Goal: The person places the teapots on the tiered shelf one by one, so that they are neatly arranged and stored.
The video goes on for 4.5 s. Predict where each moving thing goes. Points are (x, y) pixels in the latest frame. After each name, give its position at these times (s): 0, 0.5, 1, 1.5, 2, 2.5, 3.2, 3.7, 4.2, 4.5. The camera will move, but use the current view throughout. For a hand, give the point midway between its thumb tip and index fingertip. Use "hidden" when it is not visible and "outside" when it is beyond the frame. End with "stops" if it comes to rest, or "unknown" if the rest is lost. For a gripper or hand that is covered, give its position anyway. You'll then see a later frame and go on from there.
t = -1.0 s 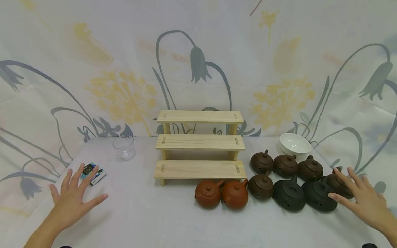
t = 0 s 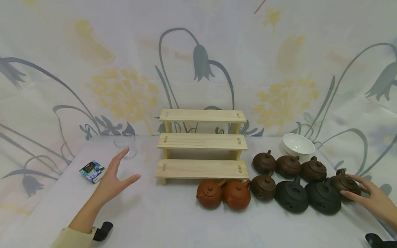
brown clay teapot: (345, 186) (345, 186) (344, 185) (350, 179) (330, 166) (300, 155) (270, 141) (247, 134) (223, 123) (207, 119)
left hand: (137, 162) (156, 157) (165, 156) stops
right hand: (345, 180) (344, 181) (344, 182) (348, 172) (331, 163) (300, 151) (269, 139) (247, 131) (222, 122) (206, 118)

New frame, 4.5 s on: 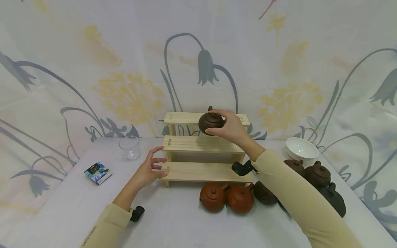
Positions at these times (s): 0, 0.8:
brown clay teapot: (212, 123) (186, 113)
right hand: (210, 121) (184, 111)

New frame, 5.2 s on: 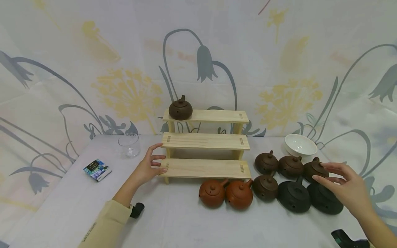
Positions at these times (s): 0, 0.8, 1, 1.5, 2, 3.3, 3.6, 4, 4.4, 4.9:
black clay teapot: (325, 198) (325, 198) (325, 198) (325, 197) (327, 198) (299, 167) (284, 158) (265, 145) (244, 132) (222, 119)
right hand: (317, 170) (327, 185) (327, 187) (324, 186) (325, 189) (299, 162) (282, 153) (263, 140) (243, 128) (220, 117)

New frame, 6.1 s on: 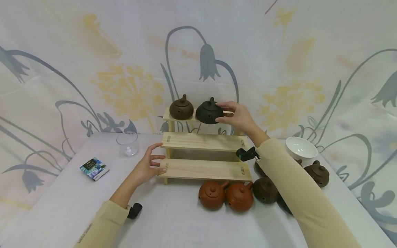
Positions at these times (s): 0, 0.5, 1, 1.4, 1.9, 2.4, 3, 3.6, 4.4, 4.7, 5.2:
black clay teapot: (283, 205) (283, 205) (283, 205) (283, 205) (283, 205) (283, 205) (300, 201) (300, 203) (299, 203) (300, 199) (301, 183)
right hand: (218, 113) (228, 117) (256, 135) (276, 151) (293, 167) (301, 182) (296, 196) (292, 194) (293, 197) (295, 193) (295, 180)

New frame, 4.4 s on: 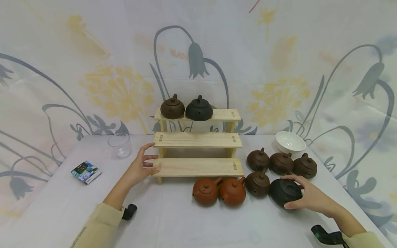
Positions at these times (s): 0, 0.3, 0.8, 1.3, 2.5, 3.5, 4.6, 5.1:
black clay teapot: (286, 193) (287, 189) (287, 174) (270, 154) (234, 115) (226, 110) stops
right hand: (284, 189) (285, 185) (285, 172) (268, 152) (232, 113) (232, 113) (265, 141) (282, 152)

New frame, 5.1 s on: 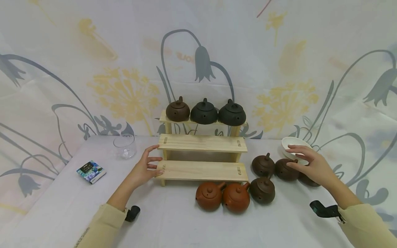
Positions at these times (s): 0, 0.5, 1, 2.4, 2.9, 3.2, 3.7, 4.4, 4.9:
brown clay teapot: (309, 178) (309, 178) (311, 174) (316, 171) (300, 164) (284, 160) (255, 156) (217, 152) (192, 145)
right hand: (288, 158) (305, 167) (311, 169) (314, 166) (300, 159) (284, 155) (254, 152) (215, 147) (191, 141)

